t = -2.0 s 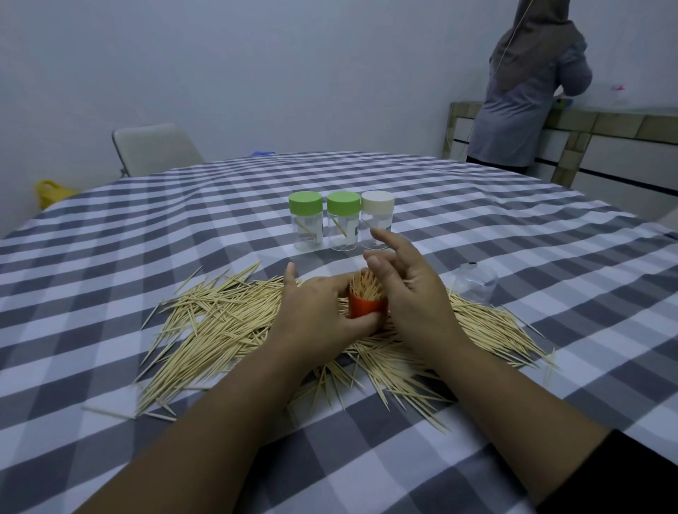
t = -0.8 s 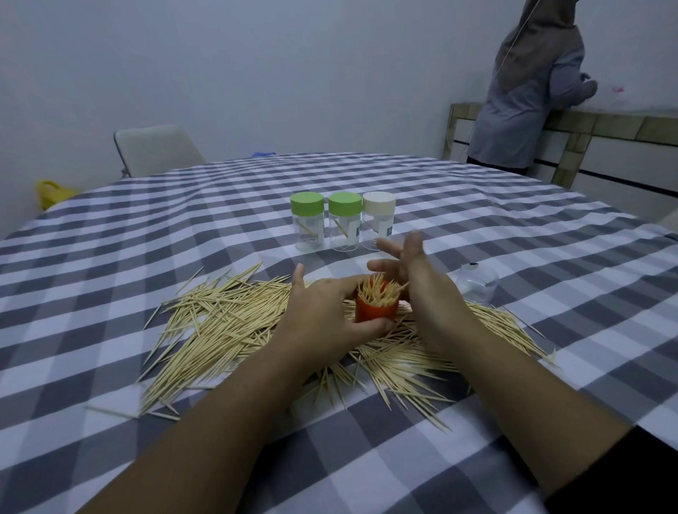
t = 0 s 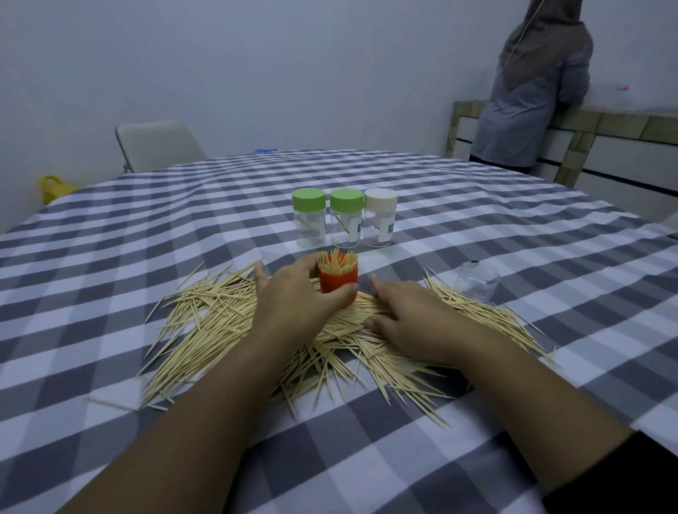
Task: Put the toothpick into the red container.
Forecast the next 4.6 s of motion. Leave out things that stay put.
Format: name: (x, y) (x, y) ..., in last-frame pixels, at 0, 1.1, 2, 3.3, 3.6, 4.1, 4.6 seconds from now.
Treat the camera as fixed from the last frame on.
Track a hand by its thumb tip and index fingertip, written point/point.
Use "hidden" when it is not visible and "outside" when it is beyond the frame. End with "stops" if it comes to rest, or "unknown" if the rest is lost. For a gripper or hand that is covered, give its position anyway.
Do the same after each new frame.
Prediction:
red toothpick container: (338, 279) (334, 275) (371, 297) (372, 299) (359, 304) (362, 293) (347, 283)
bunch of toothpicks: hidden (377, 303) (439, 237) (370, 278) hidden hidden hidden
left hand: (356, 277)/(330, 247) (352, 270)/(326, 245) (390, 304)/(371, 262) (390, 302)/(377, 264) (375, 298)/(374, 273) (380, 297)/(364, 263) (363, 282)/(342, 255)
right hand: (361, 317)/(365, 268) (384, 299)/(377, 290) (434, 228)/(418, 225) (378, 257)/(359, 244) (354, 280)/(339, 244) (412, 257)/(390, 238) (395, 332)/(374, 295)

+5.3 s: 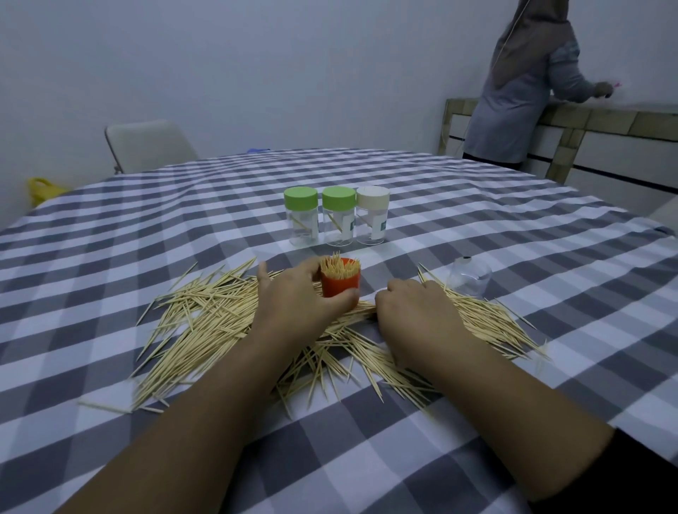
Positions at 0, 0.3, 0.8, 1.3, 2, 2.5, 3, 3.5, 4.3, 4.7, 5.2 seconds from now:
red toothpick container: (340, 282) (328, 273) (347, 286) (372, 301) (377, 304) (371, 305) (371, 304) (358, 305) (369, 302) stops
clear plastic cap: (469, 277) (469, 277) (469, 277) (469, 277) (469, 277) (469, 277) (469, 277) (469, 277) (498, 278) (422, 252) (393, 265)
bunch of toothpicks: (371, 309) (384, 290) (405, 257) (425, 231) (429, 228) (388, 258) (374, 282) hidden hidden hidden hidden
left hand: (357, 280)/(335, 254) (345, 269)/(323, 251) (364, 286)/(345, 254) (390, 303)/(373, 266) (396, 307)/(380, 266) (389, 305)/(376, 266) (389, 305)/(374, 266) (375, 304)/(374, 272) (383, 304)/(359, 255) (383, 305)/(369, 246) (374, 292)/(359, 260)
right hand: (378, 322)/(373, 296) (400, 289)/(390, 284) (396, 249)/(385, 251) (424, 221)/(408, 222) (426, 221)/(411, 225) (384, 248)/(369, 252) (379, 244)/(362, 228) (352, 276)/(343, 245) (462, 273)/(470, 252) (406, 248)/(424, 220) (385, 254)/(382, 257)

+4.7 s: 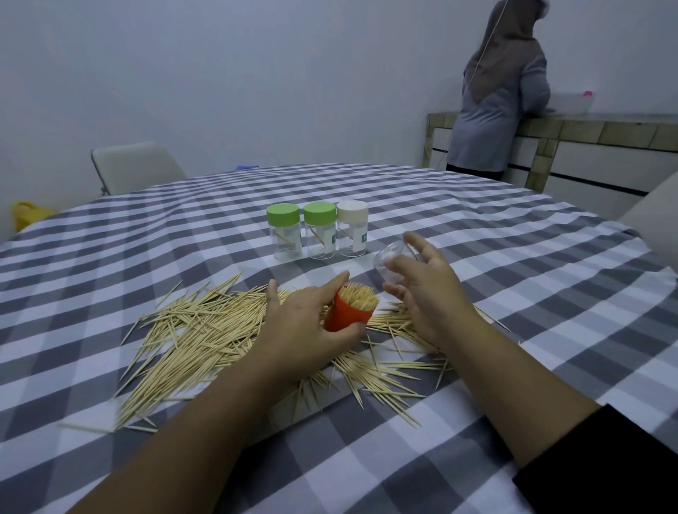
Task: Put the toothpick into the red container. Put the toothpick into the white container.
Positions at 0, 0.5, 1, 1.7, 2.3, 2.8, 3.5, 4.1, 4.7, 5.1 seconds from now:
red toothpick container: (350, 313) (347, 309) (346, 310) (346, 309) (347, 309) (344, 310) (345, 311) (345, 313) (349, 309) (391, 236)
clear plastic cap: (394, 262) (366, 275) (363, 276) (359, 275) (360, 274) (357, 276) (351, 277) (346, 281) (351, 278) (394, 209)
left hand: (362, 314)/(348, 258) (354, 302)/(339, 272) (352, 299)/(341, 258) (350, 298)/(336, 259) (351, 298)/(339, 264) (349, 295)/(335, 263) (352, 300)/(347, 278) (352, 309)/(336, 273) (357, 302)/(347, 295) (365, 217)/(350, 173)
right hand: (384, 259)/(401, 231) (363, 265)/(362, 268) (357, 263)/(359, 270) (362, 264)/(365, 271) (357, 261)/(371, 274) (358, 263)/(367, 275) (343, 270)/(360, 263) (334, 295)/(341, 267) (339, 303)/(344, 265) (381, 221)/(393, 189)

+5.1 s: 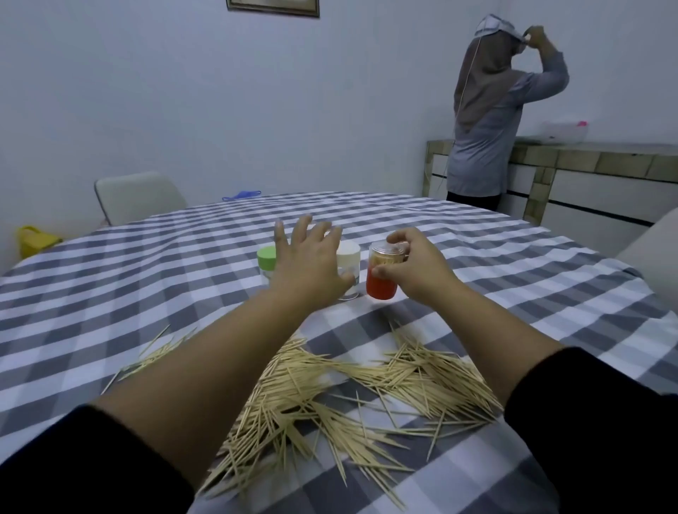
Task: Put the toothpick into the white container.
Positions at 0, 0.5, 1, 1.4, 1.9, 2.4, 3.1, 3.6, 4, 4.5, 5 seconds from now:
clear jar of the white-lidded container: (349, 279) (353, 281) (338, 351) (335, 361) (335, 369) (332, 363) (341, 366) (342, 365) (342, 361) stops
white jar lid: (347, 252) (356, 256) (353, 331) (357, 346) (357, 361) (447, 339) (434, 355) stops
left hand: (356, 263)/(341, 218) (369, 271)/(353, 233) (358, 349)/(327, 276) (363, 364)/(329, 328) (365, 379)/(338, 332) (344, 380)/(329, 325) (355, 374)/(334, 337) (353, 374)/(334, 336) (352, 365)/(332, 334) (349, 357)/(324, 325) (354, 361)/(331, 330)
right hand: (372, 267)/(385, 234) (378, 269)/(387, 232) (321, 335)/(349, 296) (336, 334)/(346, 316) (338, 341)/(348, 314) (433, 319)/(442, 293) (494, 350)/(487, 354) (412, 385)/(439, 360) (426, 373)/(423, 356) (410, 329)/(408, 339) (386, 302)/(372, 317)

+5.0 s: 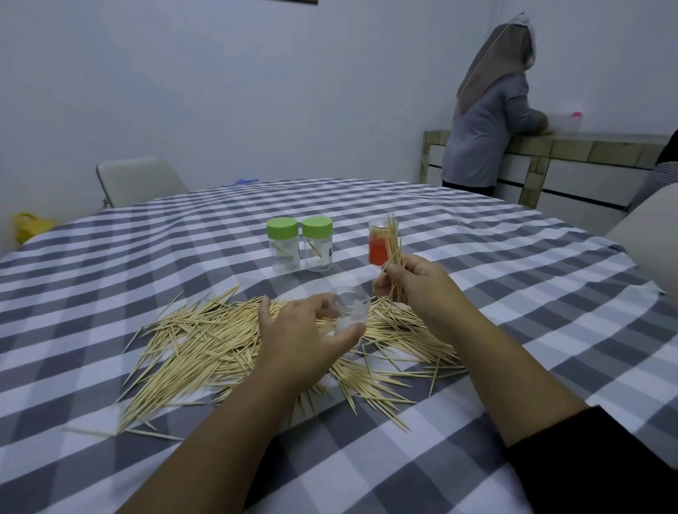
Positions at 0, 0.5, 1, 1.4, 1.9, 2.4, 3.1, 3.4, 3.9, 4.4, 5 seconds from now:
bunch of toothpicks: (394, 260) (385, 244) (366, 259) (366, 254) (359, 269) (341, 309) (334, 307) (336, 307) (335, 308) (337, 308) (346, 310)
bunch of toothpicks: hidden hidden hidden hidden hidden hidden hidden hidden (377, 305) (390, 274) (387, 244)
left hand: (361, 313)/(338, 289) (364, 314)/(343, 292) (363, 310)/(340, 295) (361, 310)/(339, 293) (363, 308)/(334, 293) (358, 306)/(335, 293) (349, 305)/(326, 290) (351, 306)/(325, 290) (351, 305)/(324, 289) (352, 306)/(328, 291) (363, 309)/(345, 299)
right hand: (389, 263)/(377, 277) (376, 245)/(361, 248) (354, 264)/(339, 271) (356, 255)/(342, 260) (350, 279)/(336, 283) (371, 273)/(356, 266) (391, 307)/(391, 305) (382, 314)/(384, 299) (392, 308)/(388, 294) (389, 266)/(376, 269) (385, 239)/(369, 234)

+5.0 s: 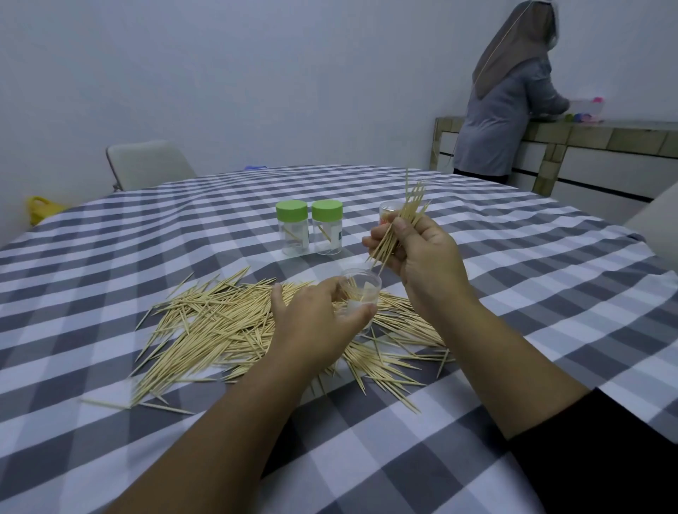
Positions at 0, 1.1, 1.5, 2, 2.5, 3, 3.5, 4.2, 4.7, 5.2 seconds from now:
clear jar of the white-lidded container: (360, 296) (355, 297) (351, 295) (347, 299) (346, 300) (351, 298) (361, 299) (358, 299) (359, 298) (360, 304)
bunch of toothpicks: (398, 226) (355, 287) hidden hidden hidden hidden hidden hidden hidden hidden
bunch of toothpicks: hidden hidden hidden hidden (367, 294) (397, 263) (411, 227) (367, 282) (362, 287) hidden
left hand: (373, 291)/(355, 282) (368, 290)/(347, 277) (365, 288)/(341, 276) (360, 286)/(335, 275) (358, 285)/(335, 279) (363, 288)/(348, 285) (374, 292)/(360, 290) stops
right hand: (397, 221)/(381, 215) (373, 248)/(355, 250) (374, 298)/(379, 281) (377, 322)/(373, 296) (372, 315)/(373, 297) (398, 257)/(385, 259) (409, 221)/(397, 212) (370, 252)/(361, 240) (379, 253)/(362, 244) (466, 297)/(469, 302)

